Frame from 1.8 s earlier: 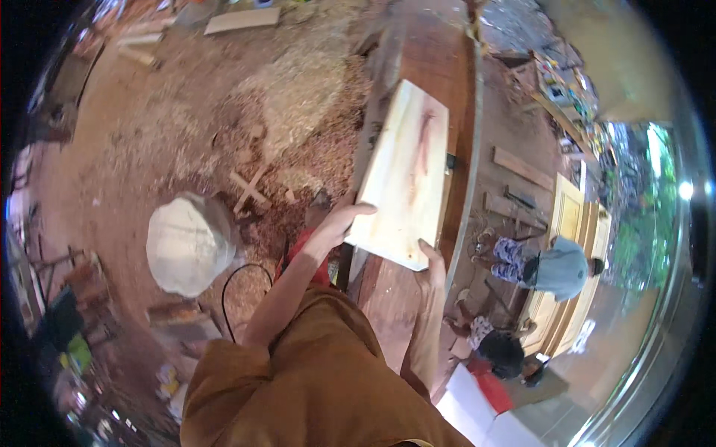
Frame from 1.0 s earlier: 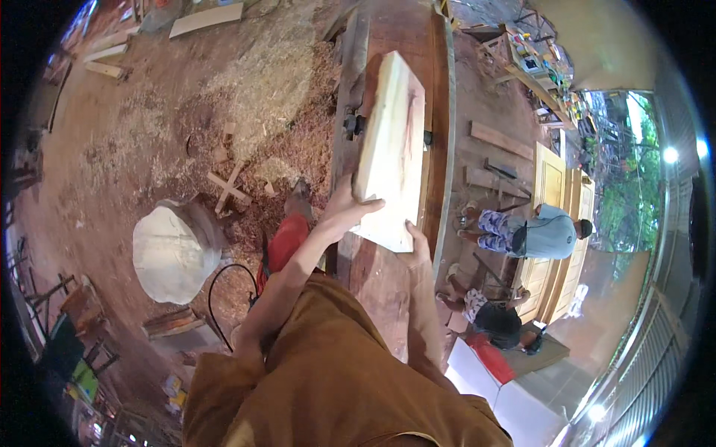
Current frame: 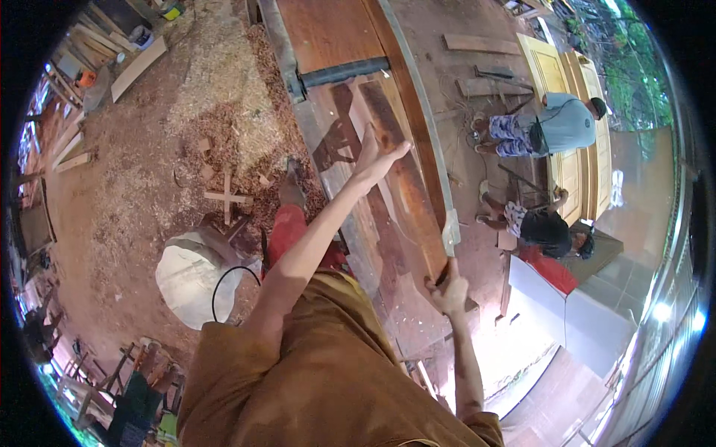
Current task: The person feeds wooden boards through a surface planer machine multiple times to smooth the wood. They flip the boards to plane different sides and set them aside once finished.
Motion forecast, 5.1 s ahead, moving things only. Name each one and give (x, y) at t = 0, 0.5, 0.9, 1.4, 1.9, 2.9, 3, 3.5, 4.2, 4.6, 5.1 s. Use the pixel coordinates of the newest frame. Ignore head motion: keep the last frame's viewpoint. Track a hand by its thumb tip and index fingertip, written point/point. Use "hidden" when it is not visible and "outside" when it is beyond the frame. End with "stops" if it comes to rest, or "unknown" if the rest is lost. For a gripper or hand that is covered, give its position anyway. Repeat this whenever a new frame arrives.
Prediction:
pale wooden board with a reddish streak: (401, 179) (392, 170) (388, 153) (386, 139) (382, 124) (368, 82) (365, 73) (355, 51) (343, 36) (340, 26) (338, 14)
left hand: (408, 146)/(368, 124) (396, 156)/(359, 119) (359, 123)/(329, 111) (313, 129)/(298, 133) (314, 129)/(302, 134) (317, 131)/(302, 134) (318, 130)/(302, 133) (319, 131)/(304, 133) stops
right hand: (430, 279)/(450, 253) (405, 267)/(426, 245) (405, 252)/(426, 235) (404, 235)/(424, 221) (403, 219)/(425, 203) (390, 164)/(414, 147) (389, 152)/(413, 138) (379, 111)/(403, 99) (366, 75)/(391, 64) (358, 48)/(384, 38) (348, 19)/(373, 9)

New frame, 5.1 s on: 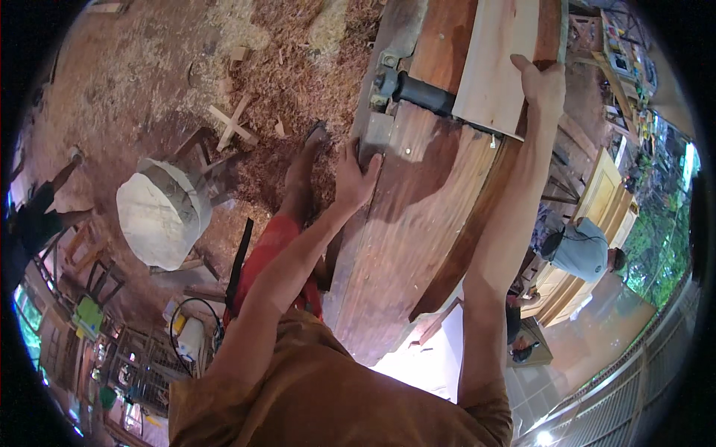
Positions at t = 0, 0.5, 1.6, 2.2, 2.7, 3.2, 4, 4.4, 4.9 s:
pale wooden board with a reddish streak: (503, 37) outside (465, 193) (439, 185) (429, 195) (416, 231) (389, 253) (400, 219) (385, 147)
left hand: (378, 157)/(356, 138) (377, 154)/(354, 134) (438, 312)/(439, 252) (391, 288)/(387, 225) (357, 256)/(359, 206) (365, 277)/(370, 269) (401, 220)/(393, 188) (402, 152)/(383, 127) (345, 138)/(335, 128)
right hand: (513, 55)/(543, 66) (519, 43)/(550, 50) (435, 284)/(420, 257) (433, 271)/(416, 249) (435, 281)/(425, 259) (382, 370)/(417, 360) (343, 332)/(376, 320) (359, 310)/(388, 297) (370, 288)/(405, 273)

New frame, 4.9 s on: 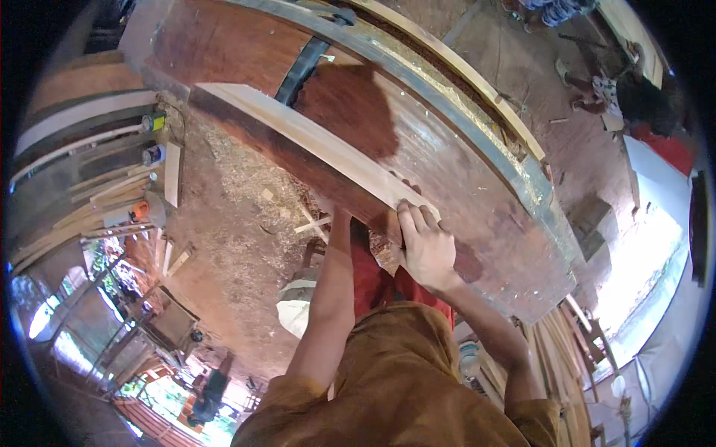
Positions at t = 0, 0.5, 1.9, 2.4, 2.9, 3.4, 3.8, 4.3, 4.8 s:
pale wooden board with a reddish streak: (317, 154) (257, 120) (193, 91) (301, 173) (294, 174) (312, 165) (413, 223) (441, 251) (408, 231)
left hand: (321, 169)/(321, 168) (325, 178)/(322, 179) (297, 188)/(313, 173) (315, 248)/(318, 215) (261, 252)/(308, 202) (330, 234)/(342, 214) (361, 229)/(317, 202) (402, 242)/(398, 215) (409, 250)/(396, 224)
right hand: (396, 242)/(402, 205) (340, 195)/(343, 153) (223, 107)/(240, 54) (396, 189)/(396, 180) (416, 185)/(388, 177) (365, 199)/(374, 180) (497, 313)/(514, 286) (480, 230)/(489, 202) (344, 90)/(336, 65)

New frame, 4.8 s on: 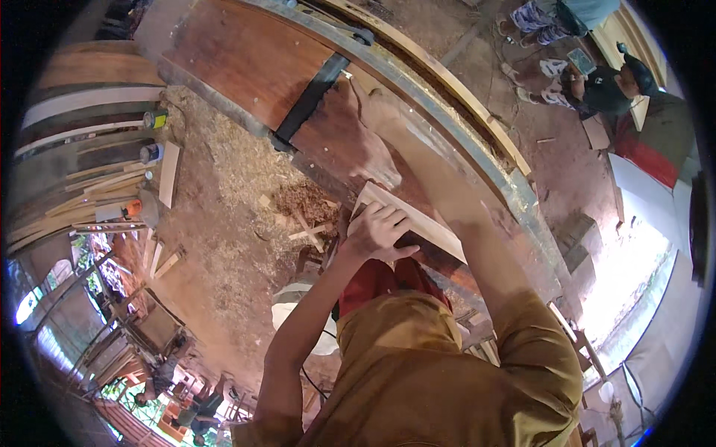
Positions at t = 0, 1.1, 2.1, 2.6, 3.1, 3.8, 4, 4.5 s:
pale wooden board with a reddish streak: (416, 230) (425, 234) (458, 248) (475, 173) (472, 154) (417, 102) (410, 97) (406, 90)
left hand: (416, 247)/(406, 224) (420, 244)/(409, 222) (395, 211)/(417, 203) (511, 195)/(461, 171) (506, 175)/(452, 154) (435, 98)/(398, 90) (427, 91)/(387, 86) (437, 158)/(413, 125)
right hand: (362, 103)/(357, 79) (371, 112)/(381, 86) (488, 297)/(500, 270) (521, 247)/(540, 231) (515, 226)/(535, 215) (466, 162)/(489, 148) (462, 157)/(486, 142) (452, 149)/(477, 135)

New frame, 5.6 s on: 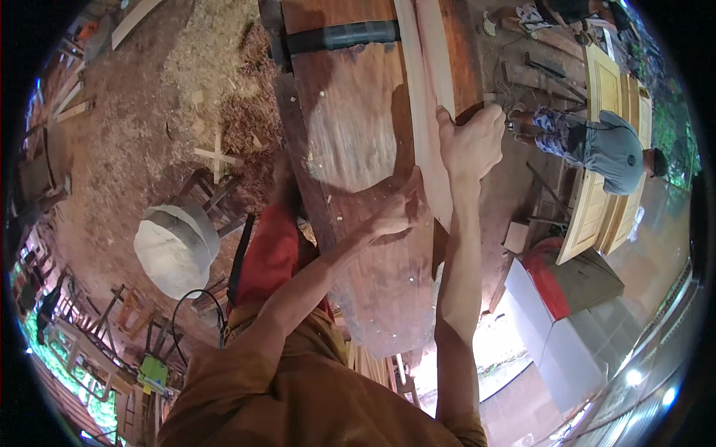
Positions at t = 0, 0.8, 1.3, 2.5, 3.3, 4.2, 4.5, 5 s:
pale wooden board with a reddish streak: (439, 69) (437, 37) (419, 24) (426, 0) outside (334, 50) (295, 89) (172, 60)
left hand: (426, 218)/(419, 169) (443, 175)/(412, 116) (429, 152)/(406, 108) (292, 126)/(283, 130) (296, 133)/(290, 131) (280, 138)/(314, 134) (226, 170)/(251, 155) (107, 120)/(108, 98)
right hand: (442, 113)/(480, 118) (434, 44)/(478, 48) (439, 128)/(475, 124) (429, 21)/(477, 22) outside (347, 171)/(387, 147) (312, 198)/(332, 175) (153, 140)/(173, 139)

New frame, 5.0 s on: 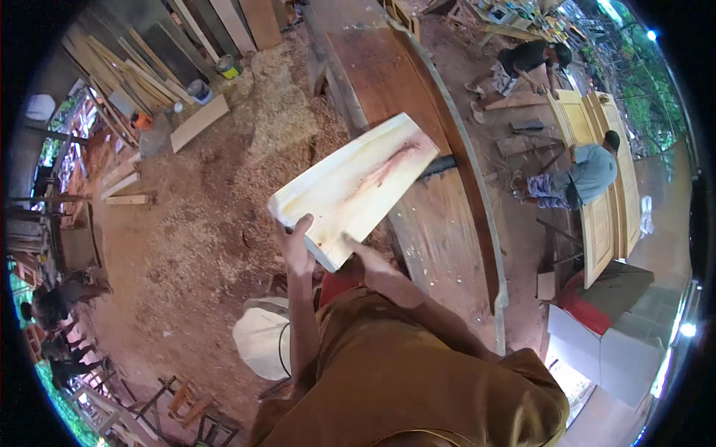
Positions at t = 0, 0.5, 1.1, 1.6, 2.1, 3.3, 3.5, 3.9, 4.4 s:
pale wooden board with a reddish streak: (352, 188) (336, 150) (241, 88) (171, 88) (151, 121) (192, 134) (204, 133) stops
left hand: (309, 215)/(290, 200) (287, 156)/(272, 142) (173, 130)/(172, 95) (132, 119)/(128, 108) (120, 130)/(119, 133) (170, 154)/(165, 156) (175, 148)/(177, 156) (176, 150)/(176, 157) (185, 148)/(182, 154)
right hand: (346, 233)/(337, 236) (377, 159)/(361, 159) (271, 95)/(255, 107) (202, 86)/(191, 96) (179, 116)/(177, 126) (206, 124)/(218, 124) (232, 113)/(246, 109) (247, 115)/(253, 114) (243, 105)/(253, 103)

